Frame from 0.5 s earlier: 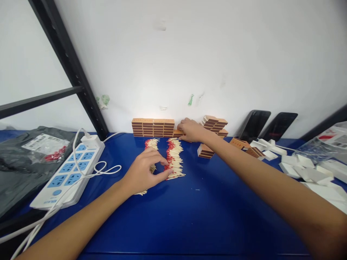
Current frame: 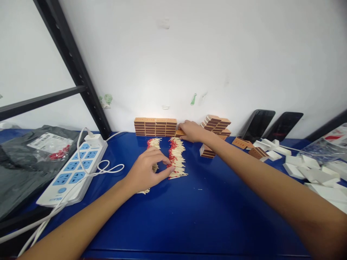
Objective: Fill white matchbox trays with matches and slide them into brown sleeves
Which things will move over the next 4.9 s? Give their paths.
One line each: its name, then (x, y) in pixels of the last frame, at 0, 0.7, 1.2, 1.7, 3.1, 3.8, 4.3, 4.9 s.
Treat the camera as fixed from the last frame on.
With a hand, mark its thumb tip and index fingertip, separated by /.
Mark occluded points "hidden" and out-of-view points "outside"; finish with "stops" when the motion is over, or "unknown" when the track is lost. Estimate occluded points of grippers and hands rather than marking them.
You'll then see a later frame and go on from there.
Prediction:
brown matchbox sleeve: hidden hidden hidden (191, 138) (190, 144) (190, 144) (190, 144) (221, 140)
pair of brown matchbox sleeves: hidden hidden hidden hidden (197, 127) (223, 153) (221, 155) (221, 155)
left hand: (173, 168)/(170, 167) (174, 167)/(170, 166) (174, 167)/(170, 167) (173, 167)/(170, 167) (173, 166)/(170, 168) (170, 162)/(168, 162) stops
right hand: (180, 138)/(179, 130) (182, 135)/(180, 128) (180, 135)/(182, 129) (192, 130)/(191, 133) (198, 135)/(196, 126) (222, 159)/(217, 149) (201, 139)/(202, 136) (221, 145)/(216, 139)

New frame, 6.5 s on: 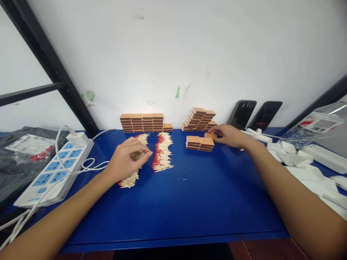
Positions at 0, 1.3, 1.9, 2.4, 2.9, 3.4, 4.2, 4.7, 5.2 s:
brown matchbox sleeve: (210, 136) (218, 151) (218, 151) (218, 151) (218, 148) stops
brown matchbox sleeve: hidden (226, 137) (224, 144) (220, 148) (220, 144) stops
brown matchbox sleeve: hidden hidden hidden hidden hidden (241, 145) (239, 143) (230, 144) (226, 144)
brown matchbox sleeve: hidden hidden hidden hidden hidden hidden (251, 149) (237, 141) (234, 142)
right hand: (213, 140)/(209, 134) (220, 142)/(228, 139) (223, 149)/(221, 141) (220, 156)/(217, 148) (220, 153)/(218, 147) (235, 139)/(239, 135) (239, 145)/(243, 139) (232, 146)/(240, 143) (234, 147)/(239, 146)

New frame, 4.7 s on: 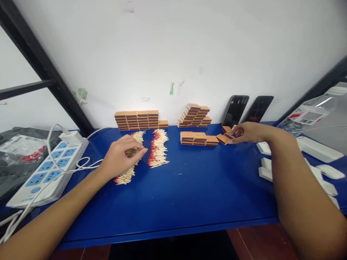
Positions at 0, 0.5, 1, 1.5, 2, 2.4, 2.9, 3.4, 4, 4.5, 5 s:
brown matchbox sleeve: (223, 139) (220, 139) (220, 139) (213, 134) (214, 138) stops
brown matchbox sleeve: (230, 136) (227, 137) (221, 135) (217, 130) (214, 134) stops
brown matchbox sleeve: (227, 129) (227, 129) (226, 129) (226, 129) (226, 128) (225, 140) stops
white matchbox tray: hidden hidden hidden hidden hidden hidden hidden (244, 134) (210, 141) (166, 158) (154, 152)
white matchbox tray: hidden hidden hidden hidden hidden (247, 138) (247, 138) (249, 140) (229, 150) (218, 155) (205, 161)
left hand: (146, 150)/(144, 152) (146, 151)/(143, 153) (146, 151)/(144, 153) (146, 150)/(144, 152) (146, 151)/(144, 153) (145, 150)/(144, 152) (145, 150)/(144, 151) (145, 150)/(144, 151) (146, 153)/(146, 154) (156, 165)/(154, 154) (151, 159)/(151, 148)
right hand: (226, 141)/(233, 137) (227, 141)/(233, 140) (220, 141)/(222, 138) (216, 139)/(215, 133) (222, 131)/(230, 129) (225, 127)/(228, 124) (238, 131)/(244, 130) (239, 135)/(241, 137) (220, 142)/(221, 144) (176, 161)/(174, 164) (163, 155)/(161, 154)

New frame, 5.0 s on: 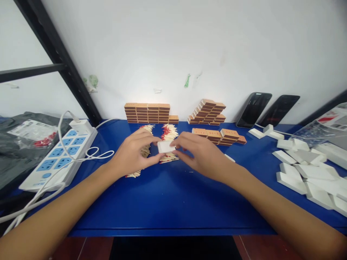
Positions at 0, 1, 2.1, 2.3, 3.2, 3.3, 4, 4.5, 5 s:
white matchbox tray: (166, 147) (163, 144) (168, 155) (168, 156) (165, 144) (165, 144) stops
left hand: (163, 153)/(163, 142) (160, 151)/(162, 139) (169, 162)/(172, 150) (169, 162)/(173, 150) (162, 150)/(162, 140) stops
right hand: (176, 150)/(173, 149) (176, 154)/(179, 155) (173, 156)/(172, 159) (171, 156)/(171, 160) (175, 162)/(175, 164) (175, 161)/(175, 163) (174, 161)/(177, 164) (178, 159)/(180, 162) (174, 167)/(174, 168)

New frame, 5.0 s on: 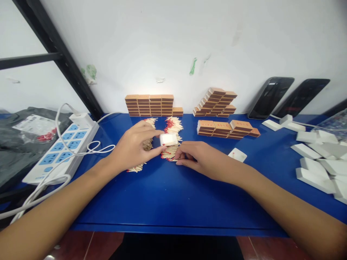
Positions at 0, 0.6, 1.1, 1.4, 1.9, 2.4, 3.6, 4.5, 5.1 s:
white matchbox tray: (169, 139) (170, 140) (170, 140) (169, 140) (169, 140) (171, 142) (173, 144) (174, 146) (174, 147)
small bunch of red-tipped matches: (173, 160) (174, 162) (172, 162) (172, 162) (172, 163) (173, 164) (180, 140) (179, 140) (178, 143)
left hand: (166, 146)/(167, 135) (166, 147)/(167, 135) (166, 148)/(167, 136) (166, 147)/(167, 135) (166, 148)/(167, 135) (167, 150)/(169, 137) (169, 152)/(169, 139) (170, 154)/(172, 139) (171, 155)/(171, 141)
right hand: (178, 161)/(179, 163) (178, 159)/(180, 162) (175, 160)/(173, 160) (176, 161)/(172, 160) (176, 160)/(177, 163) (177, 162)/(179, 164) (186, 139)/(186, 142) (185, 140)/(186, 143) (184, 142)/(185, 145)

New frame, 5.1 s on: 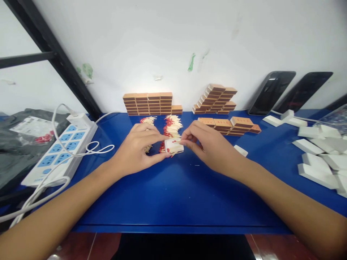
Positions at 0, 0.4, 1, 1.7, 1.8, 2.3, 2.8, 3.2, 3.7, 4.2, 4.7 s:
white matchbox tray: (173, 146) (174, 148) (174, 149) (173, 149) (173, 149) (172, 149) (173, 148) (172, 143) (168, 136) stops
small bunch of red-tipped matches: (177, 142) (174, 147) (174, 150) (175, 150) (175, 150) (173, 150) (173, 150) (171, 145) (167, 139) stops
left hand: (170, 154)/(170, 140) (171, 156)/(173, 142) (172, 158)/(173, 143) (171, 159)/(173, 144) (172, 158)/(173, 143) (172, 159)/(172, 144) (172, 157)/(173, 142) (170, 152)/(170, 137) (166, 144)/(165, 131) stops
right hand: (183, 141)/(184, 143) (179, 145)/(181, 147) (179, 147)/(180, 149) (179, 148)/(181, 150) (180, 148)/(182, 150) (177, 146)/(178, 150) (180, 148)/(180, 149) (183, 142)/(183, 144) (179, 154)/(179, 154) (184, 147)/(185, 151) (191, 141)/(194, 146)

